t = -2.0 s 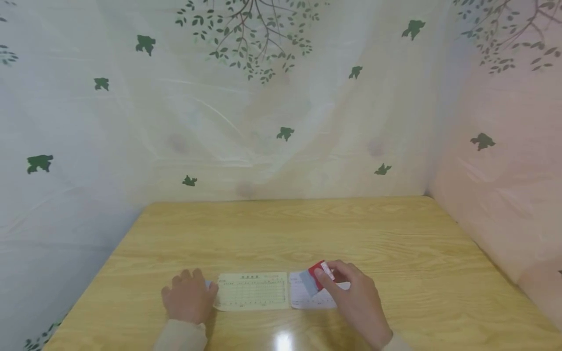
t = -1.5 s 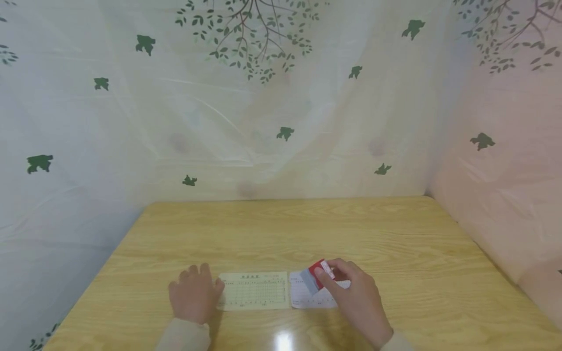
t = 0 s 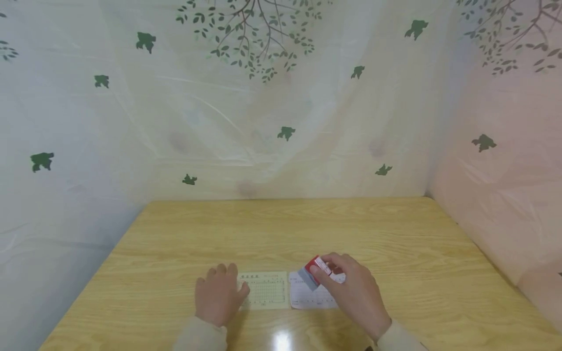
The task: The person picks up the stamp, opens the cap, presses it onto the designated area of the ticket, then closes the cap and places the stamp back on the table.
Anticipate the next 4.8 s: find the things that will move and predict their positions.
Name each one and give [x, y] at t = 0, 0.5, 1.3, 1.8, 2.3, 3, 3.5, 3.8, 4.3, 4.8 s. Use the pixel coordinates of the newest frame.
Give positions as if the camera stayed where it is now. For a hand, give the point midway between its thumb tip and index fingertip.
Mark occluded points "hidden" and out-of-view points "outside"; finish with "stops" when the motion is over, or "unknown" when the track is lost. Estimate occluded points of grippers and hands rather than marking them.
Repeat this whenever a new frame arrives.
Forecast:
red and white stamp: [316, 272] [313, 273] [304, 275] [299, 277] [297, 278] [292, 280] [289, 283] [287, 285] [285, 288] [283, 291]
left hand: [241, 276] [247, 281] [252, 285] [253, 283] unknown
right hand: [316, 265] [311, 266] [299, 269] [294, 269] [292, 271] [286, 277] [284, 280] [283, 282] [280, 285] [279, 289]

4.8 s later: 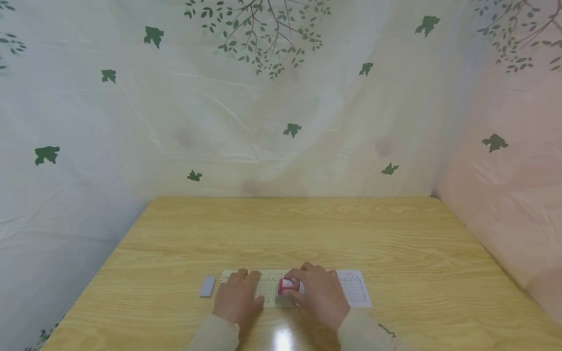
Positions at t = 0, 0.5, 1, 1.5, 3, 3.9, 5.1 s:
red and white stamp: [288, 289] [285, 294] [285, 296] [288, 292] [282, 290] [306, 266] [330, 270]
left hand: [261, 286] [261, 289] [261, 290] [263, 287] [262, 285] [263, 284] [288, 281]
right hand: [284, 286] [280, 292] [281, 294] [283, 291] [278, 290] [305, 266] [328, 269]

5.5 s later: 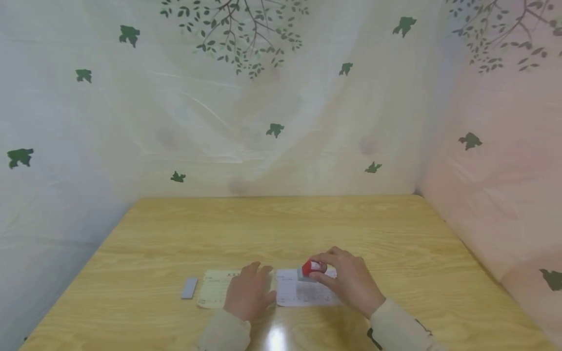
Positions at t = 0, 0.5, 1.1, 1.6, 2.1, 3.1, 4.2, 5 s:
red and white stamp: [313, 269] [322, 271] [329, 271] [334, 272] [341, 274] [347, 279] [346, 285] [346, 288]
left hand: [273, 280] [282, 280] [289, 281] [294, 281] [300, 281] [309, 284] stops
right hand: [311, 268] [320, 270] [328, 270] [334, 272] [339, 274] [345, 278] [346, 284] [346, 287]

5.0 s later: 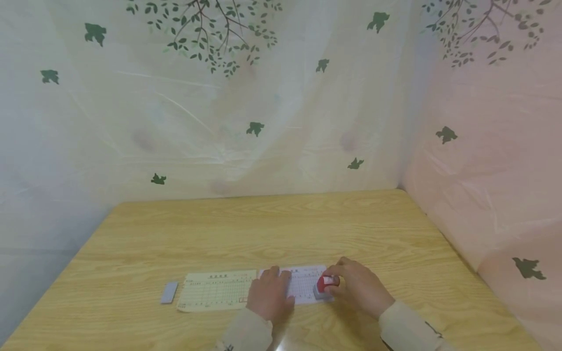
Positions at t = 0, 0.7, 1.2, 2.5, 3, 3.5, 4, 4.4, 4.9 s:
red and white stamp: [326, 286] [327, 288] [330, 290] [326, 267] [326, 267] [322, 267] [312, 264] [306, 264] [303, 264]
left hand: [291, 286] [293, 288] [295, 291] [287, 275] [283, 276] [278, 277] [266, 273] [259, 271] [253, 271]
right hand: [326, 284] [324, 289] [327, 291] [324, 267] [325, 267] [321, 269] [311, 267] [306, 267] [302, 268]

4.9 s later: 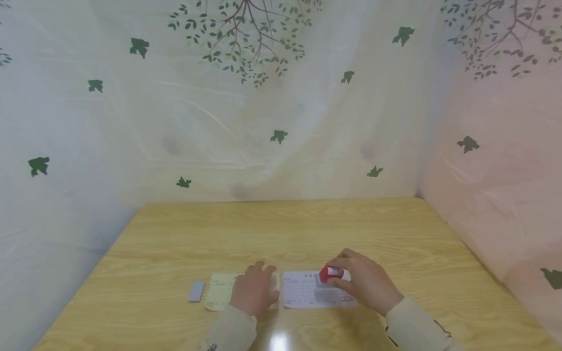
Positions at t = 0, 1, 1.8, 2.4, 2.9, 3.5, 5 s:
left hand: [277, 280] [263, 282] [249, 282] [236, 282] [225, 284] [214, 289] [203, 294]

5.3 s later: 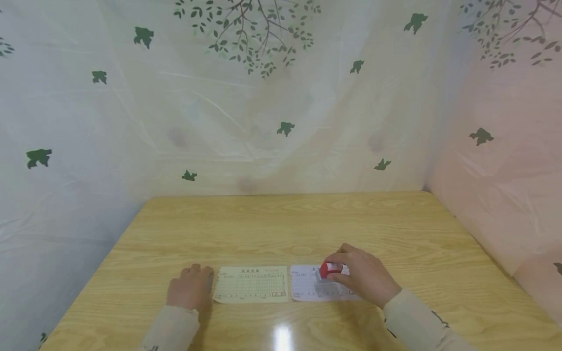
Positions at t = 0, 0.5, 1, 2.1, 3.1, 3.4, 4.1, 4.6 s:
small gray stamp cap: [212, 280] [211, 280] [210, 279] [221, 275] [238, 273] [244, 272] [256, 271] [261, 272]
left hand: [210, 284] [210, 285] [210, 282] [222, 275] [239, 272] [245, 272] [256, 271] [263, 272]

